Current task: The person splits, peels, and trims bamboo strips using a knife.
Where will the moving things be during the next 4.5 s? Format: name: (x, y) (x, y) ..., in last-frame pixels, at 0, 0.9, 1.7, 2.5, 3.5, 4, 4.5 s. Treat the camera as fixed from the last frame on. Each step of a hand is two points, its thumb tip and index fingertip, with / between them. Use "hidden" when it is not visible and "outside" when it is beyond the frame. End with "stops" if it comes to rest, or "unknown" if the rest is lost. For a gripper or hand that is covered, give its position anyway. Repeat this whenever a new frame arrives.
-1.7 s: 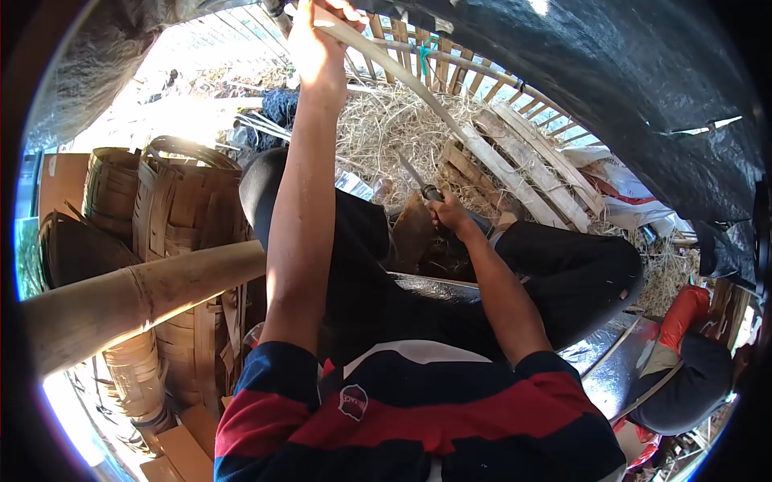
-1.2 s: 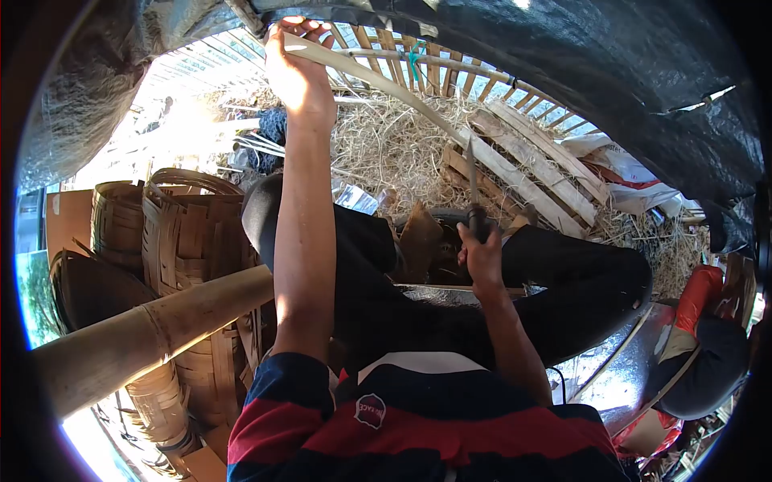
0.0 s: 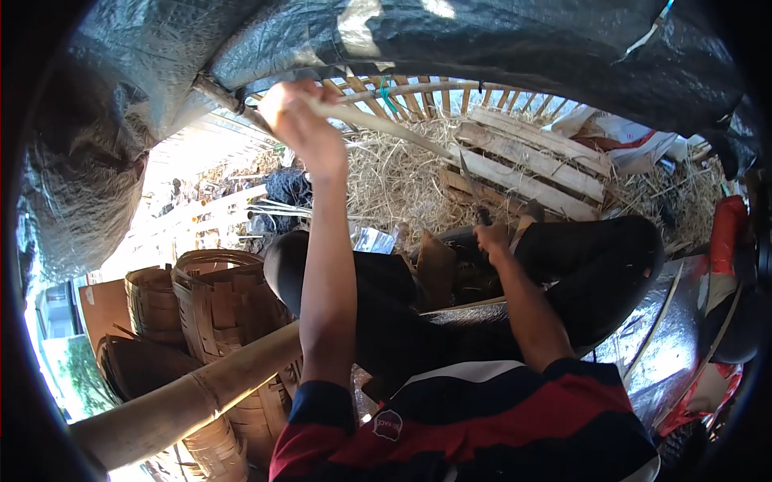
long machete knife with black handle: (470, 190) (477, 4) (528, 51) (640, 124) outside (559, 452) (585, 461)
pale bamboo strip: (380, 124) (456, 72) (445, 113) (418, 217) (427, 397) (428, 387) (460, 371)
left hand: (288, 92)/(305, 81) (469, 39)/(451, 35) (468, 48)/(450, 48) (452, 57)/(437, 34) (463, 403)/(449, 378) (464, 394)/(458, 364) (504, 368)/(500, 358)
right hand: (474, 231)/(479, 238) (502, 123)/(511, 119) (518, 145)/(526, 133) (587, 233)/(594, 163) (546, 480)/(565, 456) (529, 461)/(543, 442) (541, 464)/(550, 452)

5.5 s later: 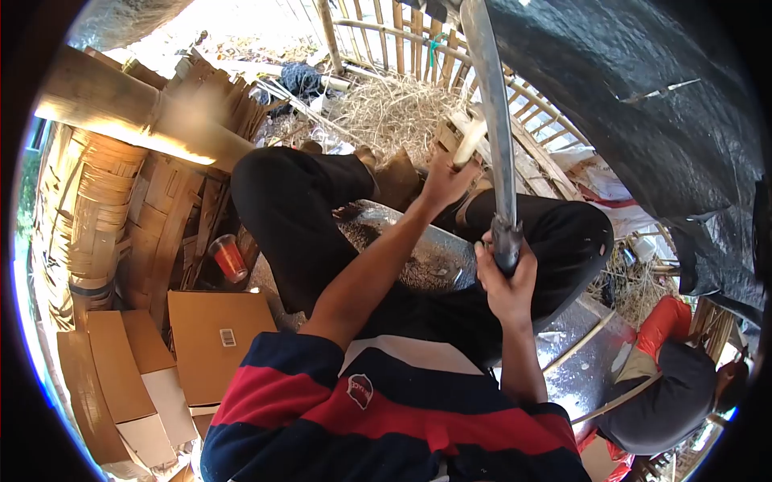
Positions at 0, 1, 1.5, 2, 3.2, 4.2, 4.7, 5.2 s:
long machete knife with black handle: (498, 127) (474, 99) (483, 91) (468, 97) (480, 95) (478, 89) (498, 93) (470, 93)
pale bamboo strip: (458, 163) (446, 146) stops
left hand: (476, 157)/(472, 169) (461, 141)/(459, 156) (462, 143)/(461, 156) (464, 144)/(465, 155) stops
right hand: (478, 248)/(487, 238) (473, 205)/(489, 203) (478, 195)/(495, 192) (472, 195)/(486, 191) (481, 192)/(495, 187) (480, 186)/(493, 182) (486, 184)/(500, 177) (475, 184)/(488, 176)

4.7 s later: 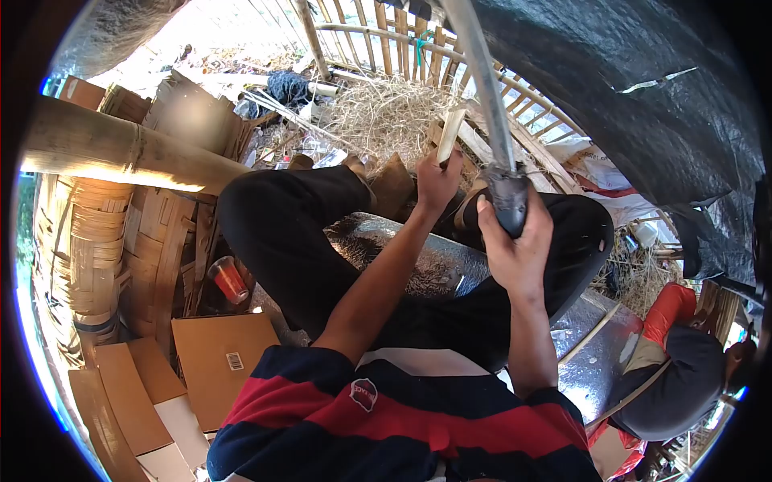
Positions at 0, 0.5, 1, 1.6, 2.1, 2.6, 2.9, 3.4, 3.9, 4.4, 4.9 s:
long machete knife with black handle: (491, 102) (461, 101) (463, 103) (461, 106) (498, 112) (473, 109) (472, 110) (475, 110) (479, 111) (521, 113) (482, 110)
right hand: (482, 202)/(497, 193) (471, 199)/(484, 189) (468, 199)/(477, 187) (468, 203)/(481, 194) (484, 201)/(494, 194) (475, 203)/(486, 194) (474, 204)/(485, 196) (477, 197)/(487, 186) (471, 208)/(480, 199) (495, 203)/(506, 194) (478, 199)/(491, 193)

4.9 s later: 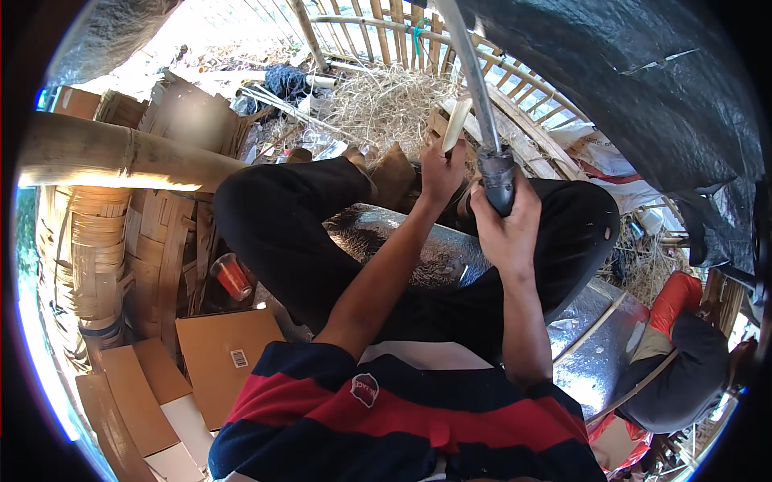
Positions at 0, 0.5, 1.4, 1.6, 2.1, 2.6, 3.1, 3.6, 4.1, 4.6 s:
long machete knife with black handle: (478, 94) (465, 90) (458, 101) (465, 97) (491, 108) (476, 109) (483, 108) (512, 107) (471, 101) (465, 97)

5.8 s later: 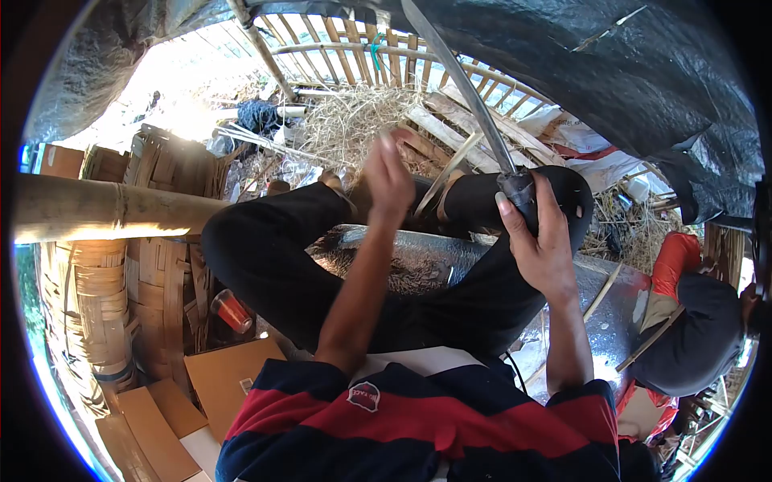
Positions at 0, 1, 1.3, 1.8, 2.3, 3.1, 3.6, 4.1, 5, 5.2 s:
long machete knife with black handle: (476, 108) (475, 105) (469, 95) (475, 101) (453, 81) (469, 97) (439, 110) (427, 105) (393, 83) (382, 53)
pale bamboo strip: (446, 171) (450, 155) (447, 148) (450, 152) (443, 154) (445, 150) (442, 149) (431, 163) hidden hidden
left hand: (400, 138)/(407, 135) (561, 3)/outside (512, 23)/(506, 17) (507, 27)/(507, 25) unknown
right hand: (506, 200)/(520, 173) (507, 179)/(514, 183) (506, 166)/(515, 167) (520, 170)/(530, 175) (518, 162)/(523, 186) (521, 160)/(519, 189) (483, 173)/(486, 193) (437, 194)/(450, 184) (408, 161)/(415, 151) (407, 154)/(413, 143)

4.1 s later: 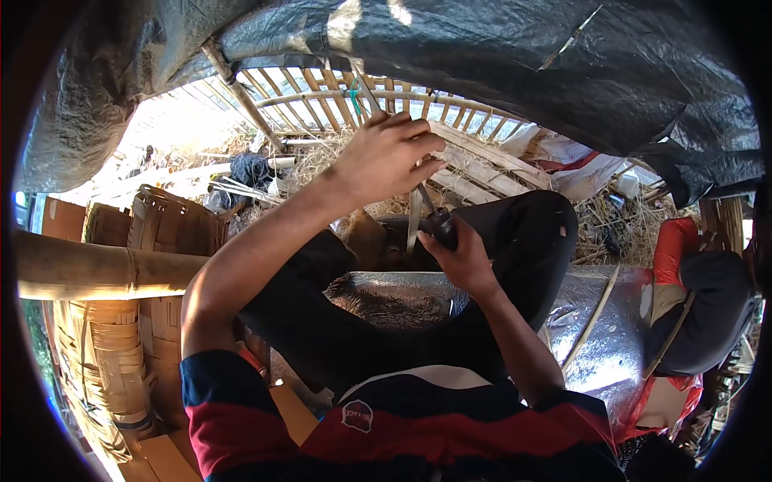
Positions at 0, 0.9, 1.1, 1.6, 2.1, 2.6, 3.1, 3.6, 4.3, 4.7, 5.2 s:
long machete knife with black handle: (404, 157) (371, 137) (357, 110) (402, 184) (394, 121) (400, 121) (387, 107) (366, 111) (435, 91) (397, 142) (394, 149)
pale bamboo strip: (415, 211) hidden hidden hidden (407, 186) (414, 177) (405, 183) (398, 181) (388, 184) (377, 186) (375, 179)
left hand: (433, 164)/(433, 150) (435, 157)/(438, 137) (435, 154)/(440, 134) (454, 165)/(468, 156) (412, 187)/(411, 163) (422, 173)/(426, 174) (414, 174)/(414, 180) (404, 178)/(405, 182) (395, 176)/(397, 181) (379, 178)/(390, 188) (381, 172)/(378, 164)
right hand: (424, 239)/(435, 227) (394, 209)/(400, 199) (393, 203)/(397, 191) (396, 205)/(400, 189) (414, 206)/(420, 203) (426, 210)/(433, 214) (412, 206)/(417, 204) (421, 205)/(426, 203) (452, 208)/(460, 218) (432, 243)/(437, 242) (430, 246)/(436, 245)

